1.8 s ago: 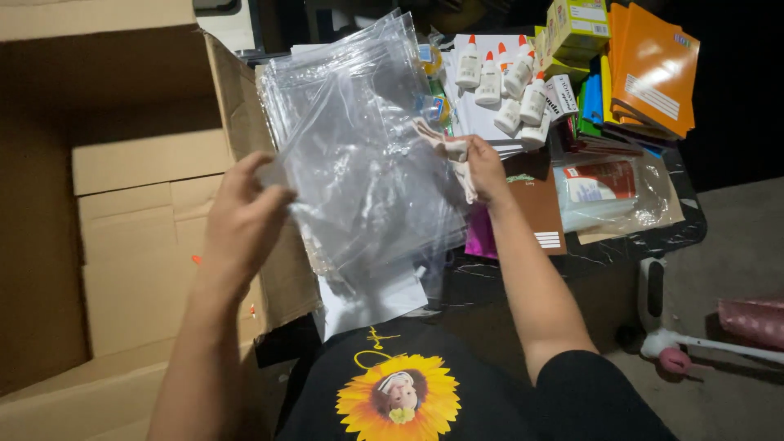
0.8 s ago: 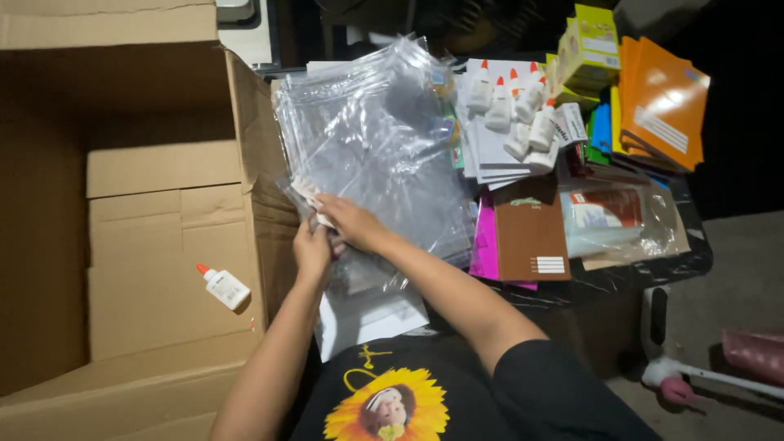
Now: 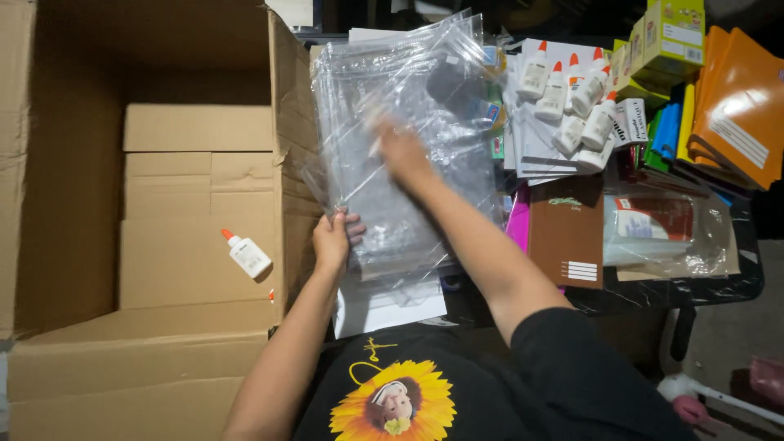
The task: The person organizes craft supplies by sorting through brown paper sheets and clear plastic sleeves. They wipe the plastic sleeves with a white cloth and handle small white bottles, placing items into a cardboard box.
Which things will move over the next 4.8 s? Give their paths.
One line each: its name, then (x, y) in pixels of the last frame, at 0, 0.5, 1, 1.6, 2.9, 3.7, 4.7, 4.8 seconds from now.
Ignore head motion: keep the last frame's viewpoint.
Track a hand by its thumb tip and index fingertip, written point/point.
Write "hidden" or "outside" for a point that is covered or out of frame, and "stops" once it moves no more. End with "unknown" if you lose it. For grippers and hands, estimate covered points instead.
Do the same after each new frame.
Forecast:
white cloth: (374, 116) (353, 152) (331, 163) (358, 142) (431, 166) (339, 205) (405, 159) (398, 172)
clear plastic sleeve: (392, 153) (387, 151) (379, 161) (369, 178) (363, 205) (374, 174) (391, 156) (390, 159)
left hand: (339, 215)/(345, 209) (335, 223)/(341, 218) (317, 233)/(312, 217) (302, 234)/(290, 215) (298, 221)/(289, 206) (330, 218)/(331, 208) (402, 204)/(404, 179) (405, 199)/(401, 176)
right hand: (385, 150)/(379, 127) (372, 181)/(363, 156) (355, 185)/(343, 168) (382, 168)/(372, 149) (443, 196)/(441, 172) (363, 232)/(356, 209) (391, 205)/(397, 182) (409, 220)/(404, 204)

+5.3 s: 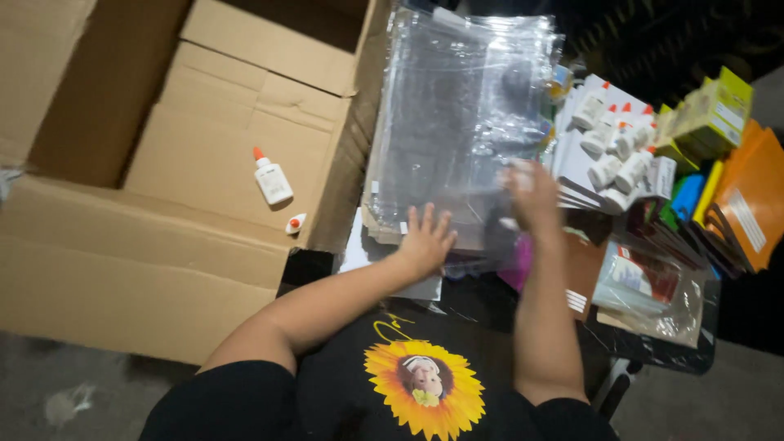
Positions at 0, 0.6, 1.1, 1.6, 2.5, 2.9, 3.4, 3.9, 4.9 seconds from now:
white cloth: (518, 181) (451, 156) (447, 158) (369, 94) (294, 108) (308, 130) (365, 125) (570, 182) (288, 49)
white glue bottle with orange cap: (272, 180) (286, 180) (296, 180) (315, 122) (285, 127) (300, 117) (353, 152) (601, 150) (547, 191)
white glue bottle with orange cap: (295, 224) (295, 224) (295, 224) (295, 224) (295, 224) (295, 224) (295, 224) (295, 224) (279, 113)
left hand: (442, 259)/(454, 227) (331, 156)/(317, 155) (304, 181)/(294, 153) (317, 121)/(299, 86) (284, 125)/(298, 115) (294, 126)/(312, 129) (332, 137)/(345, 139) (301, 180)/(299, 161) (290, 121)/(295, 91)
right hand: (511, 173)/(520, 165) (444, 178)/(447, 165) (440, 175)/(444, 166) (373, 86)/(375, 83) (288, 92)/(293, 71) (312, 104)/(302, 102) (350, 106)/(345, 110) (591, 157)/(595, 153) (301, 81)/(309, 60)

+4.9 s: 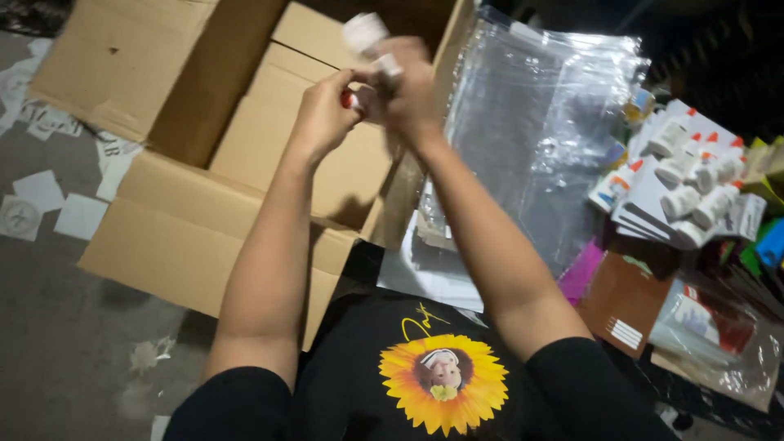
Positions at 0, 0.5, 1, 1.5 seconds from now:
white cloth: (370, 43) (344, 132) (399, 109) (591, 167)
white glue bottle with orange cap: (359, 99) (329, 109) (453, 140) (577, 171)
left hand: (359, 112)/(367, 84) (327, 107)/(342, 103) (411, 122)/(408, 114) (538, 160)/(539, 160)
right hand: (377, 74)/(387, 54) (345, 76)/(341, 74) (409, 94)/(421, 75) (605, 171)/(603, 149)

